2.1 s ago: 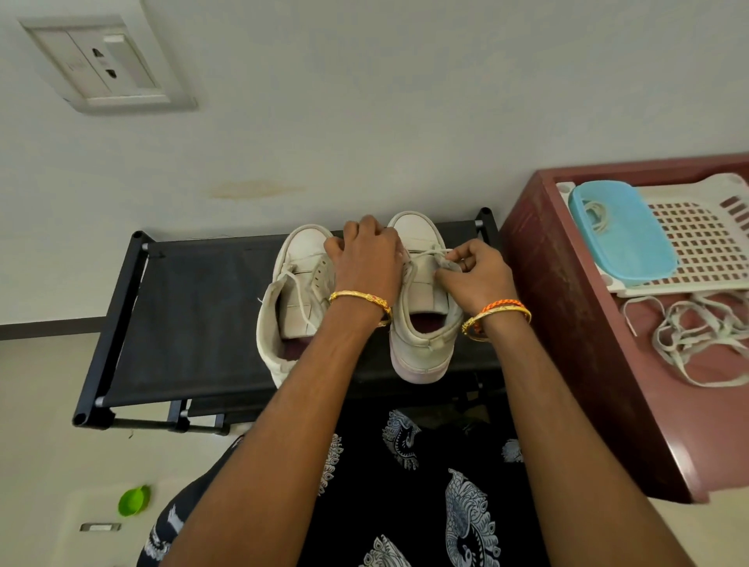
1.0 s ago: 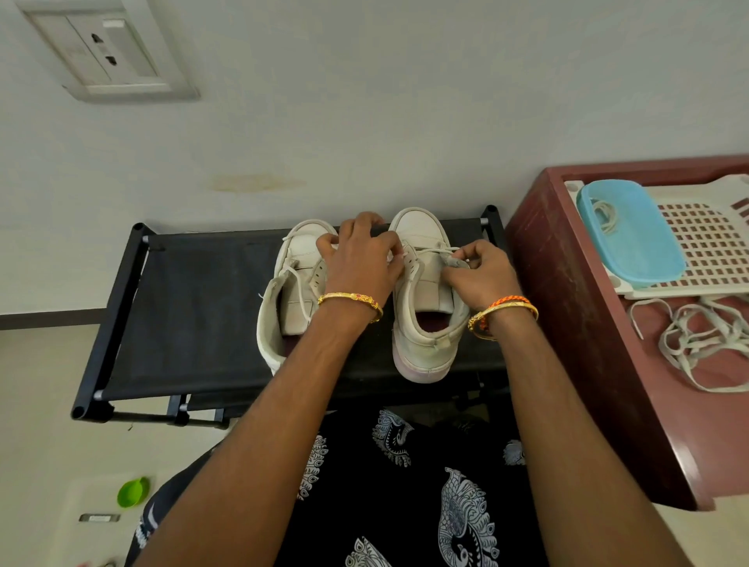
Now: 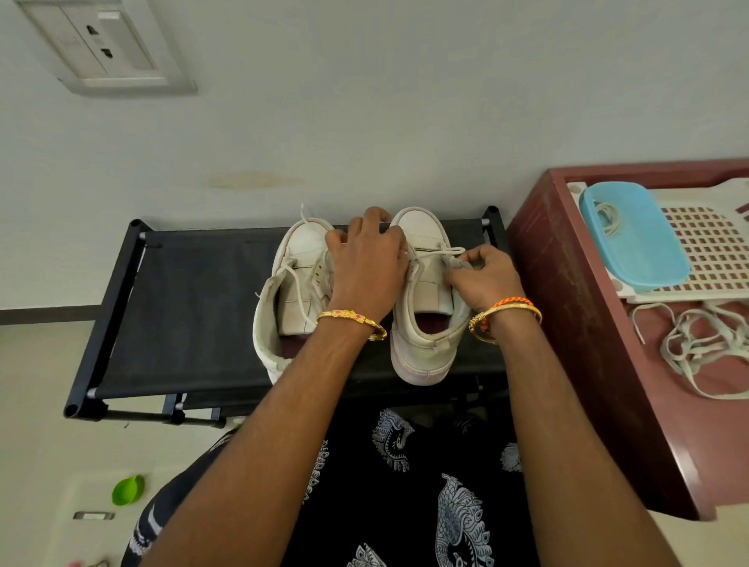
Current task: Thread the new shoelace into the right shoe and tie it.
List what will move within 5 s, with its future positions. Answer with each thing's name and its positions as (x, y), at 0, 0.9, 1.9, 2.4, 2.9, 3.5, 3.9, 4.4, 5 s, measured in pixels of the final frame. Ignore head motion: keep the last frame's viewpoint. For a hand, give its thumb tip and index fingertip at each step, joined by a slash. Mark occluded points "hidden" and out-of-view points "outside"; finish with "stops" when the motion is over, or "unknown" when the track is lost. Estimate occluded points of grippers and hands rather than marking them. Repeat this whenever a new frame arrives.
white shoelace: (424, 251) (390, 249) (392, 249) (383, 252) (378, 243) (413, 213) (394, 211) (383, 237) (338, 226)
left hand: (400, 243)/(396, 237) (372, 241)/(371, 226) (395, 203)/(412, 226) (370, 202)/(394, 179) (330, 210)/(338, 221) (385, 193)/(398, 214) (310, 199)/(331, 206) (298, 210)/(285, 194) (430, 225)/(428, 233)
right hand: (444, 268)/(454, 260) (445, 270)/(454, 261) (440, 262)/(450, 255) (402, 218)/(391, 215) (477, 220)/(473, 219) (418, 225)/(411, 203) (492, 217)/(490, 205) (487, 222)/(490, 209) (426, 248)/(436, 228)

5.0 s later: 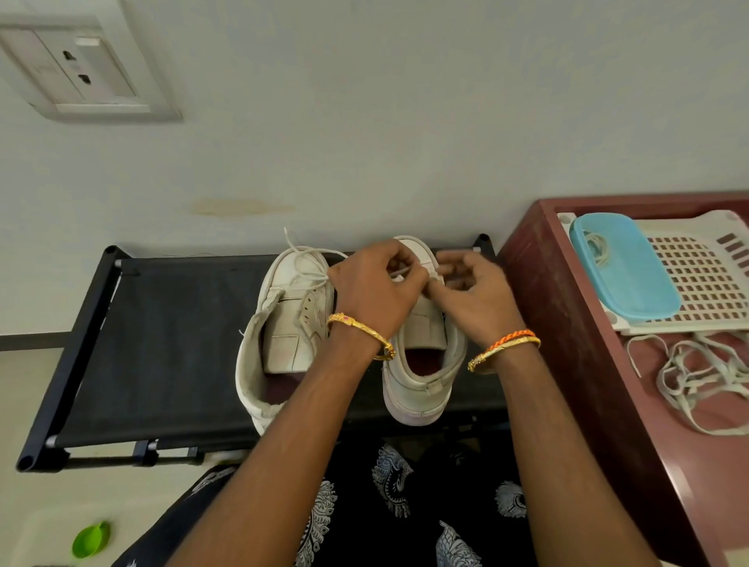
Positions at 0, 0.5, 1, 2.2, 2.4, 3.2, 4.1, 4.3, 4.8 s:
white shoelace: (328, 257) (346, 277) (351, 278) (342, 278) (343, 278) (337, 275) (353, 277) stops
white sneaker: (421, 334) (432, 334) (439, 334) (434, 335) stops
left hand: (424, 258)/(422, 266) (431, 276)/(428, 274) (434, 279)/(431, 281) (427, 280)/(428, 281) (429, 286)/(428, 286) (430, 275)/(429, 269) (421, 303)/(399, 288) stops
right hand: (419, 280)/(428, 259) (445, 283)/(441, 280) (451, 288)/(445, 282) (452, 291)/(438, 283) (449, 288)/(438, 281) (465, 276)/(459, 275) (446, 283)/(442, 280) (450, 287)/(444, 285) (443, 282)/(439, 283)

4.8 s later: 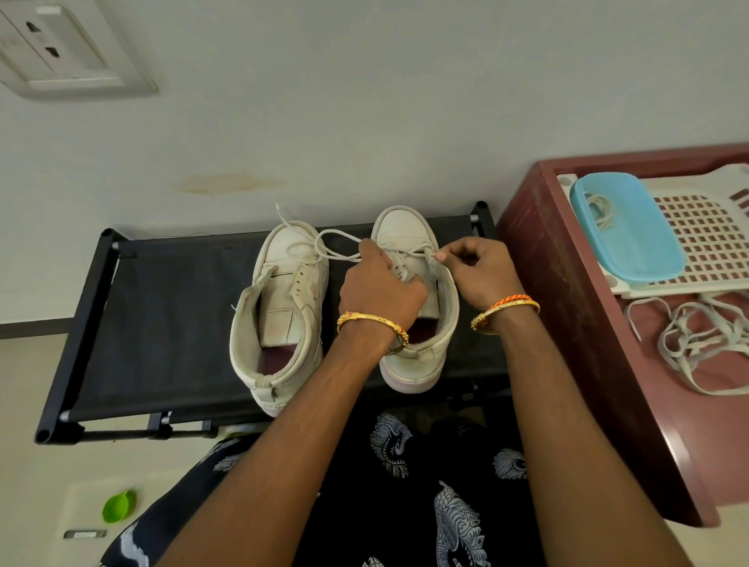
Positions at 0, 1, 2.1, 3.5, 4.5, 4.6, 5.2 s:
white shoelace: (346, 248) (411, 248) (412, 251) (409, 254) (429, 230) (431, 234) (429, 242)
white sneaker: (424, 304) (423, 306) (418, 299) (408, 301) stops
left hand: (413, 272)/(389, 259) (413, 271)/(390, 256) (389, 230)/(378, 254) (365, 241)/(358, 262) (388, 223)/(411, 237) (365, 226)/(387, 236) (347, 223)/(347, 220)
right hand: (437, 251)/(433, 252) (443, 245)/(439, 248) (433, 251)/(436, 255) (448, 257)/(454, 264) (467, 200)/(470, 187) (487, 207)/(490, 194) (510, 235)/(523, 226)

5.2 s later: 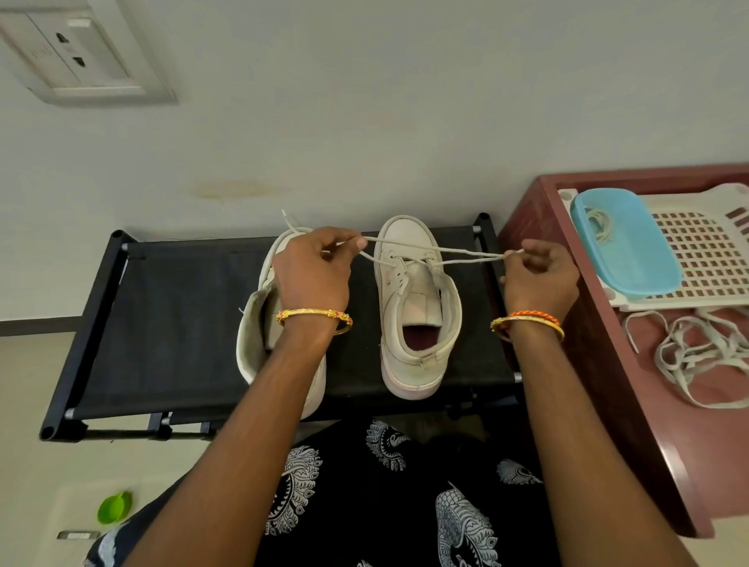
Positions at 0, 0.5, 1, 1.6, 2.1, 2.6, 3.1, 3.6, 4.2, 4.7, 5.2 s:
white shoelace: (433, 251) (395, 247) (403, 262) (400, 262) (402, 260) (384, 264) (364, 263) (421, 260) (369, 266) (419, 264) (395, 264)
left hand: (354, 231)/(354, 228) (386, 244)/(384, 219) (390, 271)/(394, 268) (391, 271)/(393, 264) (395, 265)/(394, 263) (316, 241)/(320, 246) (239, 246)/(217, 225) (390, 260)/(392, 257) (269, 257)/(262, 250) (401, 253)/(379, 272) (379, 262)/(374, 282)
right hand: (511, 246)/(525, 238) (396, 253)/(389, 237) (424, 267)/(423, 261) (395, 280)/(389, 264) (407, 280)/(402, 266) (433, 288)/(435, 252) (432, 284)/(437, 271) (433, 275)/(436, 271) stops

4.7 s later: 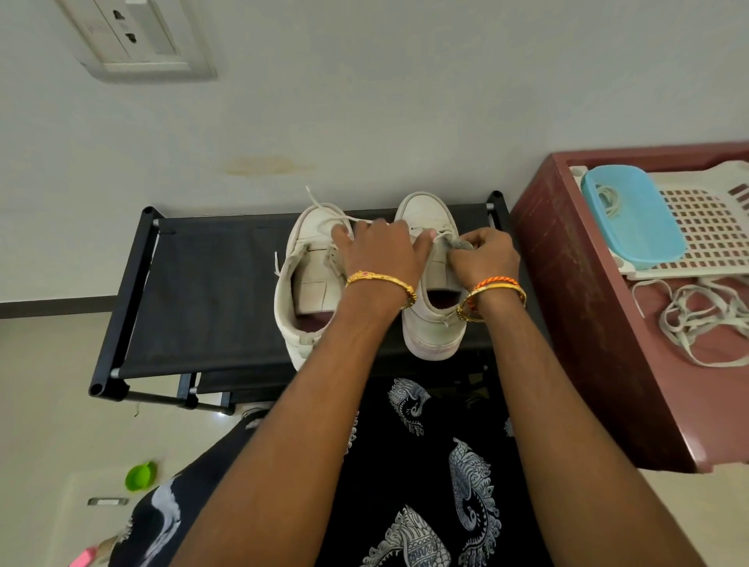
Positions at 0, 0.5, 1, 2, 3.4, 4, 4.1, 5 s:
white shoelace: (439, 234) (416, 235) (412, 233) (430, 229) (452, 225) (437, 237) (439, 237) (448, 237)
left hand: (423, 223)/(400, 243) (401, 234)/(397, 251) (385, 208)/(363, 202) (366, 192)/(372, 188) (450, 213)/(454, 217) (444, 226)/(444, 227) (443, 225)/(441, 227) (455, 227)/(448, 228)
right hand: (451, 247)/(456, 240) (453, 248)/(453, 241) (450, 253)/(455, 241) (494, 205)/(491, 199) (454, 218)/(467, 208) (453, 238)/(454, 234) (456, 238)/(459, 235) (460, 246)/(460, 236)

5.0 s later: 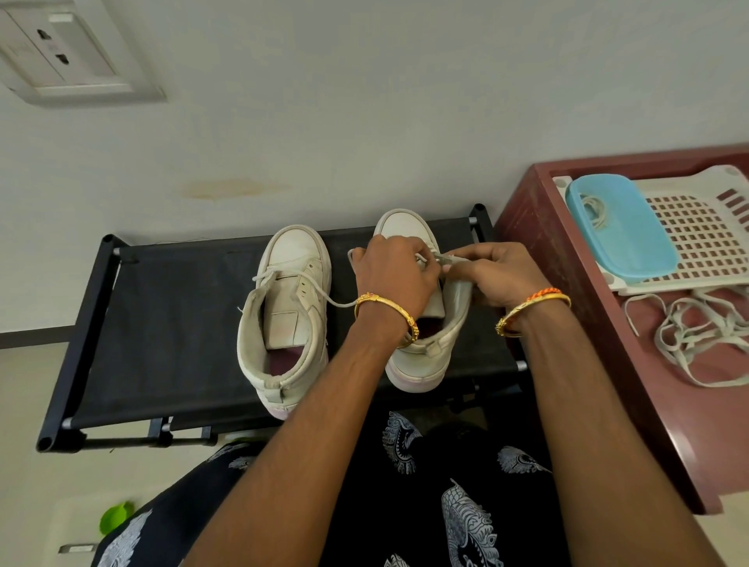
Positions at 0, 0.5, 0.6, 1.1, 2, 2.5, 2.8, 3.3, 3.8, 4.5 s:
white shoelace: (428, 258) (426, 257) (430, 258) (452, 257) (430, 256) (454, 257) (427, 256) (427, 259) (427, 261) (463, 258)
left hand: (434, 248)/(428, 247) (433, 250)/(427, 249) (437, 257)/(426, 243) (422, 280)/(379, 241) (412, 279)/(382, 269) (414, 276)/(380, 272) (402, 240)/(394, 279) (368, 263)/(374, 278) (363, 271)/(368, 281) (394, 213)/(396, 220)
right hand: (441, 267)/(440, 258) (443, 251)/(438, 259) (444, 254)/(440, 258) (540, 229)/(543, 230) (451, 253)/(447, 256) (521, 215)/(523, 220) (448, 245)/(452, 267) (461, 259)/(461, 264) (474, 263)/(474, 266) (465, 227)/(457, 220)

